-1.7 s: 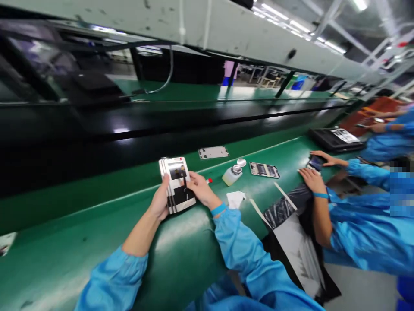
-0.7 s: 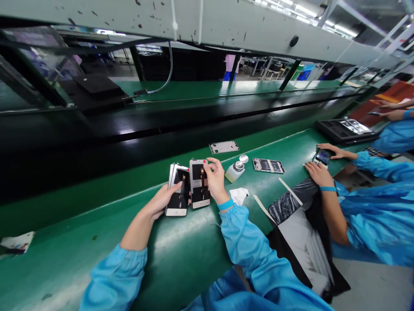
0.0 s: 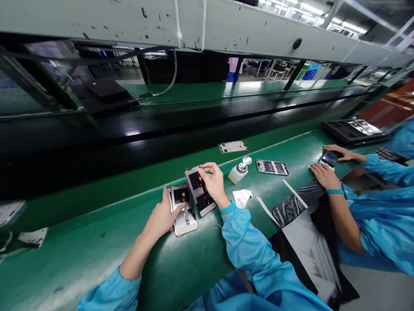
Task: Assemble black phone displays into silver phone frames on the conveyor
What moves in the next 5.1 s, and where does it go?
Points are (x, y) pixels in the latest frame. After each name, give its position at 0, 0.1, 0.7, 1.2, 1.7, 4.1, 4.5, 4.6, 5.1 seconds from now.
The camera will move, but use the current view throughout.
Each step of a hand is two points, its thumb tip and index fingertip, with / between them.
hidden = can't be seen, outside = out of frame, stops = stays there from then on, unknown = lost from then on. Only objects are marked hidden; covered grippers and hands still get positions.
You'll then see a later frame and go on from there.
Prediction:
black phone display: (201, 191) (199, 192) (199, 173) (205, 170) (182, 172) (236, 156) (249, 160) (250, 161) (213, 163)
silver phone frame: (233, 147) (233, 147) (233, 147) (233, 147) (233, 147) (256, 130) (196, 141) (172, 166) outside
left hand: (184, 203)/(166, 189) (183, 203)/(167, 190) (201, 178)/(201, 177) (201, 177)/(200, 177) (179, 163)/(180, 163) (252, 134)/(244, 123) (180, 135)/(166, 127) (146, 151)/(148, 140) outside/(98, 197)
right hand: (197, 168)/(202, 168) (194, 171)/(199, 170) (200, 167)/(204, 166) (211, 165)/(214, 169) (217, 179)/(219, 180) (279, 157)/(286, 159) (234, 176)/(226, 153) (239, 179)/(226, 157) (204, 178)/(208, 159)

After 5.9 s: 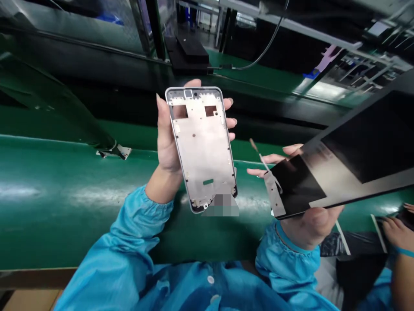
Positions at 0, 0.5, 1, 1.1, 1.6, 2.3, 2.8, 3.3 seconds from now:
black phone display: (349, 155) (339, 156) (285, 154) (275, 154) (245, 153) (222, 145) (215, 142) (236, 178)
silver phone frame: (201, 149) (196, 145) (187, 136) (184, 133) (185, 133) (213, 149) (212, 145) (236, 178)
left hand: (159, 84)/(203, 84) (171, 75)/(205, 75) (135, 75)/(170, 69) (122, 76)/(163, 66) (133, 80)/(169, 71) (209, 135)/(213, 107) (204, 116)/(216, 102) (232, 131)/(247, 148)
right hand: (308, 207)/(304, 156) (318, 211)/(310, 152) unknown

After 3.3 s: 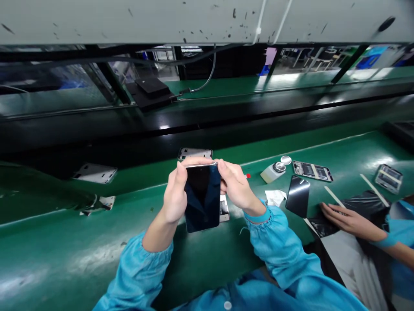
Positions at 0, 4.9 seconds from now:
black phone display: (202, 197) (275, 133)
silver phone frame: (202, 197) (275, 133)
left hand: (178, 160)/(207, 165) (266, 106)/(267, 115)
right hand: (217, 161)/(206, 178) (325, 187)/(323, 176)

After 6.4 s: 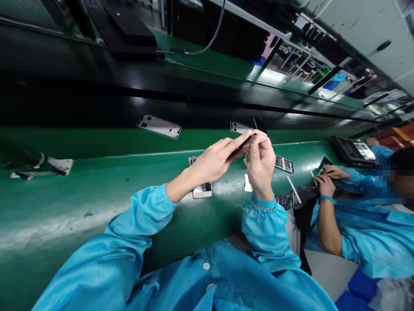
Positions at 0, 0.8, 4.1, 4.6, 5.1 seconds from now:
black phone display: (242, 147) hidden hidden hidden (298, 123)
silver phone frame: (241, 128) (241, 128) (211, 151) (211, 155) (206, 159)
right hand: (253, 144)/(248, 147) (242, 149)/(243, 156) unknown

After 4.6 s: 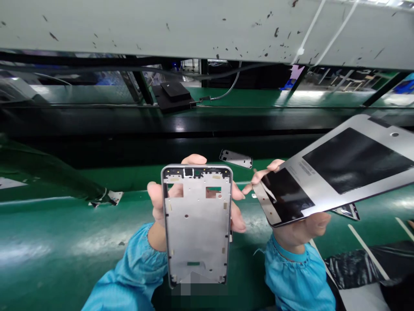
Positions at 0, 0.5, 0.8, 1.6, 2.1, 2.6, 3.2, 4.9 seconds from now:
black phone display: hidden (327, 174) (312, 183) (261, 181) (237, 181) (234, 178) (219, 171) (231, 202)
silver phone frame: (197, 225) (197, 225) (188, 180) (172, 166) (168, 168) (160, 166) (197, 173) (230, 202)
left hand: (148, 183)/(193, 137) (142, 186)/(185, 161) (139, 141)/(170, 118) (126, 137)/(152, 108) (113, 150)/(148, 121) (99, 160)/(141, 125) (181, 171)/(186, 139) (218, 161)/(243, 175)

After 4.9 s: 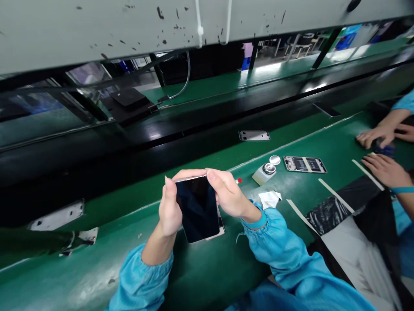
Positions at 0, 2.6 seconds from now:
right hand: (205, 171)/(200, 192) (262, 195)/(274, 203)

